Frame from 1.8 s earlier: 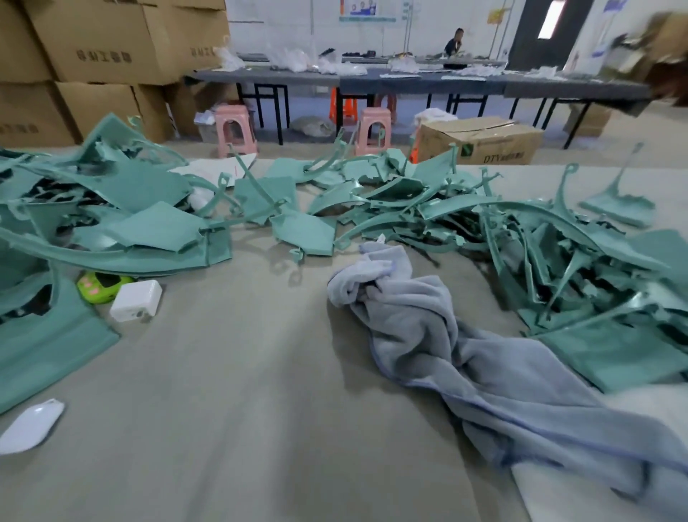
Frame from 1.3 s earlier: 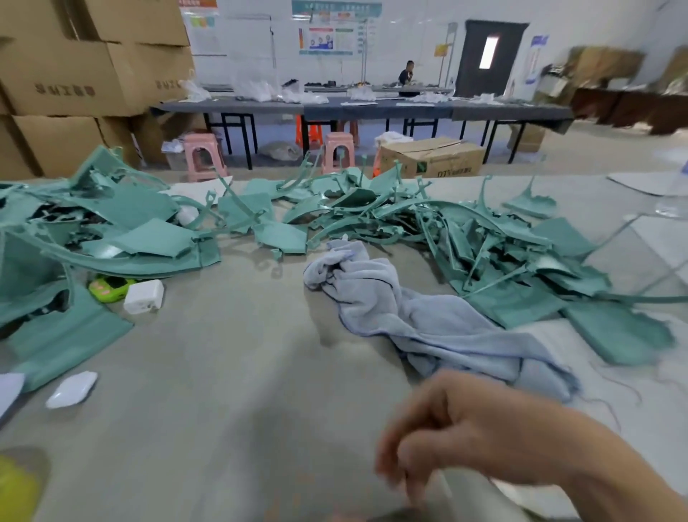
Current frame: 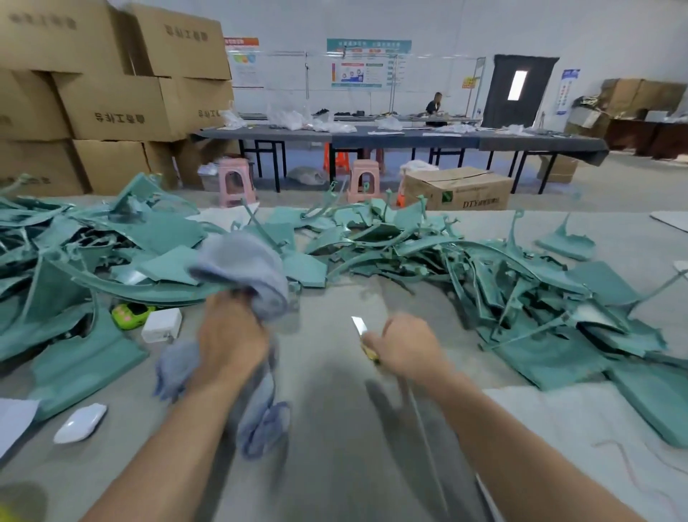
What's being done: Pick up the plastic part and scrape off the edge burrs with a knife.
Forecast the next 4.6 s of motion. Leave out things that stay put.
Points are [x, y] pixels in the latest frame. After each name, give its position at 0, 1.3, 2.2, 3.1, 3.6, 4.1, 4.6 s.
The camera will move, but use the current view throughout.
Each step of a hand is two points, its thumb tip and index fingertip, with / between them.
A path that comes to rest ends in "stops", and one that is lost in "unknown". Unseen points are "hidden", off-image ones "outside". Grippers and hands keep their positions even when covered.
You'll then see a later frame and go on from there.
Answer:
blue-grey cloth: [237, 323] [247, 334] stops
yellow-handled knife: [367, 344] [394, 330] [423, 291] [385, 289] [375, 298] [378, 309] [386, 298]
green plastic part with long thin arm: [376, 258] [384, 230] [341, 289] [351, 310] [359, 299] [368, 306] [379, 258]
left hand: [254, 321]/[251, 309] [347, 231]/[349, 235] [263, 329]/[280, 304] [320, 330]/[308, 325] [362, 358]/[350, 328] [350, 326]/[339, 319] [298, 320]/[298, 321]
right hand: [366, 337]/[388, 352] [401, 334]/[406, 339] [425, 299]/[415, 312] [389, 295]/[382, 294] [380, 307]/[372, 322] [379, 318]/[377, 331] [390, 308]/[385, 323]

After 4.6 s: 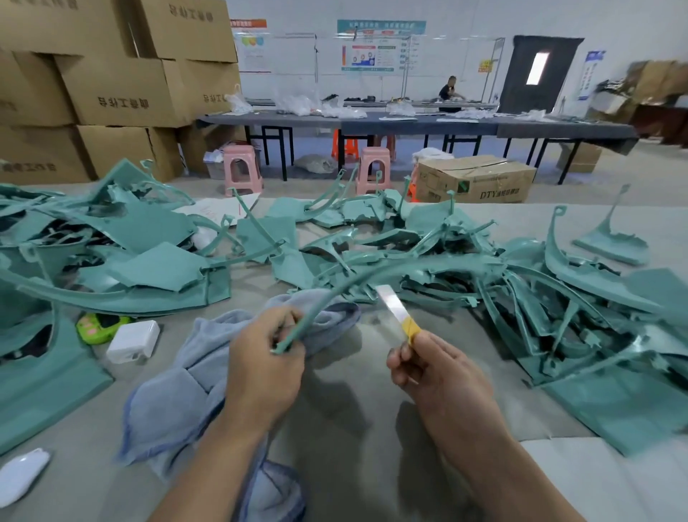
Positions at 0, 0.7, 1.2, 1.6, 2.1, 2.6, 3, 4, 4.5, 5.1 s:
yellow-handled knife: [407, 324] [382, 338] [435, 329] [409, 327] [436, 327] [429, 327] [487, 339] [444, 329] [475, 321] [506, 327]
green plastic part with long thin arm: [398, 269] [359, 331] [361, 311] [364, 324] [364, 322] [363, 327] [355, 319] [316, 376] [317, 376] [324, 374]
left hand: [294, 345]/[294, 347] [327, 353]/[334, 336] [330, 333]/[329, 339] [323, 350]/[332, 333] [319, 347]/[331, 329] [321, 343]/[327, 335] [309, 343]/[303, 356] [297, 368]/[308, 366] [300, 371]/[305, 374] [305, 370]/[309, 365]
right hand: [412, 338]/[405, 358] [391, 344]/[388, 376] [441, 337]/[434, 373] [420, 331]/[416, 370] [444, 332]/[435, 368] [435, 335]/[429, 375] [499, 339]/[488, 374] [448, 333]/[453, 376] [478, 329]/[480, 373] [500, 344]/[477, 349]

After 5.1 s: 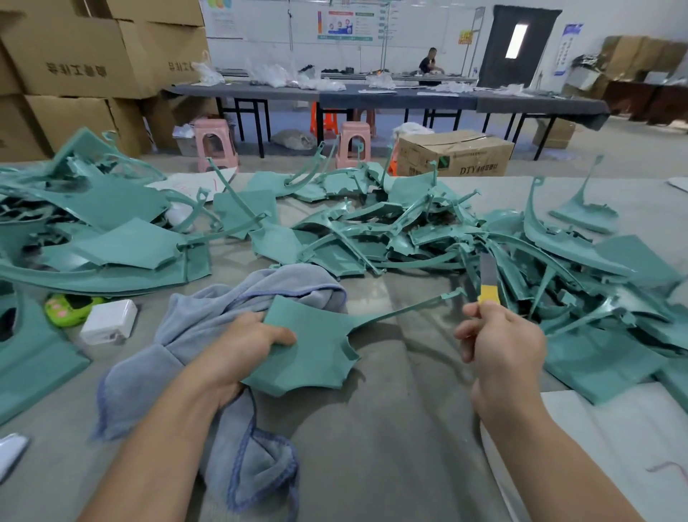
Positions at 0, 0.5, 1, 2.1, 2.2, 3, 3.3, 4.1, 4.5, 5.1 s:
yellow-handled knife: [489, 291] [428, 312] [398, 328] [392, 335] [385, 344] [384, 346] [381, 340] [392, 312] [392, 303] [422, 290]
green plastic part with long thin arm: [312, 344] [307, 346] [311, 345] [317, 343] [316, 344] [320, 331] [316, 327] [328, 313] [345, 309] [331, 323]
left hand: [292, 341]/[296, 337] [291, 340]/[295, 335] [296, 339]/[299, 335] [302, 335]/[306, 329] [303, 336]/[307, 329] [298, 319]/[306, 324] [296, 314]/[305, 319] [300, 312]/[312, 318] [321, 306]/[324, 296] [292, 301]/[308, 312]
right hand: [483, 307]/[461, 313] [444, 315]/[445, 352] [415, 328]/[423, 362] [399, 334]/[417, 366] [395, 343]/[412, 371] [398, 346]/[409, 374] [392, 342]/[404, 370] [398, 322]/[400, 350] [399, 318]/[377, 330] [428, 302]/[407, 316]

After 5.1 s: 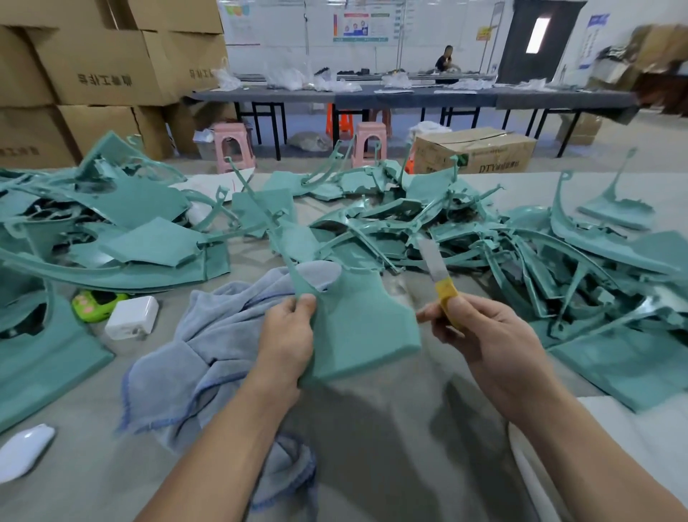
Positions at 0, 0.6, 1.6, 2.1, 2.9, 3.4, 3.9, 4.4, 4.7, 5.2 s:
yellow-handled knife: [444, 286] [406, 331] [387, 332] [382, 337] [418, 308] [395, 313] [418, 302] [405, 318] [413, 314] hidden
green plastic part with long thin arm: [349, 321] [337, 316] [341, 299] [348, 299] [355, 324] [368, 348] [381, 355] [358, 429] [358, 434] [341, 367]
left hand: [309, 298]/[325, 309] [301, 289]/[317, 294] [308, 304]/[313, 303] [315, 306]/[314, 304] [324, 296]/[335, 297] [347, 316]/[354, 291] [347, 314]/[348, 297] [372, 356]/[392, 351] [378, 356]/[397, 349] [328, 296]/[341, 277]
right hand: [450, 298]/[428, 312] [410, 336]/[405, 371] [390, 338]/[384, 366] [385, 342]/[377, 363] [428, 321]/[419, 346] [406, 323]/[423, 358] [427, 309]/[445, 345] [417, 322]/[421, 343] [419, 322]/[422, 343] [390, 324]/[385, 317]

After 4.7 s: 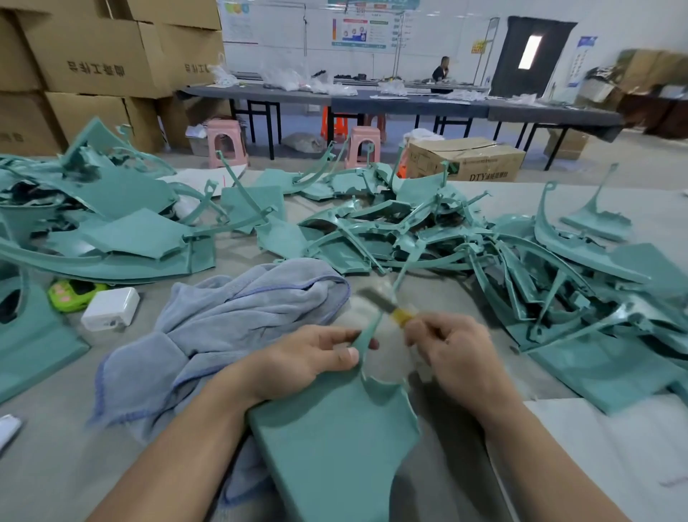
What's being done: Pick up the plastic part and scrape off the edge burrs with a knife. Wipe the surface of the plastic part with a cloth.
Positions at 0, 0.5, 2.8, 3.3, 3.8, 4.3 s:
blue-grey cloth: [210, 336] [210, 336] [300, 331] [357, 279] [316, 281] [322, 305]
yellow-handled knife: [398, 313] hidden hidden [408, 351] stops
green plastic part with long thin arm: [339, 433] [324, 365] [253, 274] [282, 275] [277, 323] [270, 337]
left hand: [362, 355]/[382, 348] [314, 293]/[328, 275] [283, 305]/[285, 288] [281, 293]/[263, 324] [260, 277]/[276, 292] [249, 280]/[269, 291]
right hand: [404, 323]/[406, 343] [375, 322]/[371, 316] [290, 282]/[302, 257] [368, 237]/[375, 228] [279, 248]/[283, 254] [265, 304]/[266, 277]

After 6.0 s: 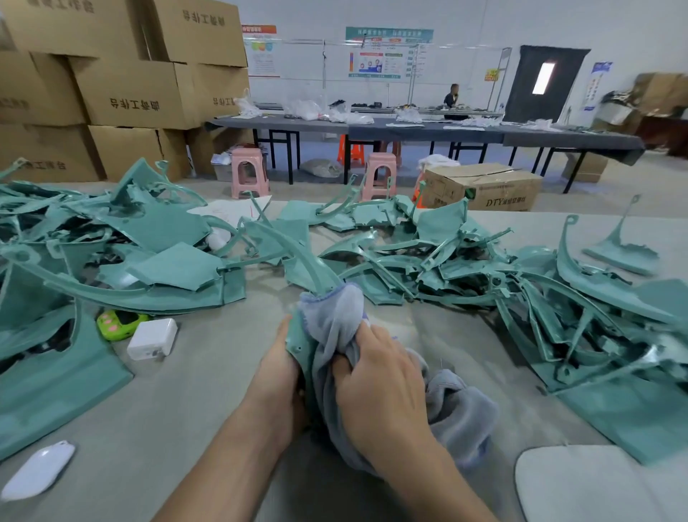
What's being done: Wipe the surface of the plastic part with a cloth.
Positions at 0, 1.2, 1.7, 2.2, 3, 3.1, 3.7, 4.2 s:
blue-grey cloth: [371, 387] [378, 390] [386, 382] [379, 389] [392, 402] [378, 399] [382, 399] [366, 419]
green plastic part with long thin arm: [303, 334] [314, 337] [333, 302] [338, 319] [303, 341] [294, 307] [293, 304] [305, 311]
left hand: [300, 322]/[338, 334] [306, 325]/[327, 321] [345, 332]/[352, 327] [328, 355]/[336, 326] [296, 359]/[299, 328] [286, 317]/[293, 312] [283, 307]/[293, 301] [298, 318]/[310, 317]
right hand: [340, 345]/[340, 340] [367, 329]/[367, 329] [371, 332]/[367, 334] [399, 328]/[395, 333] [406, 328]/[397, 345] [396, 321]/[392, 343] [403, 324]/[388, 346] [366, 332]/[359, 345]

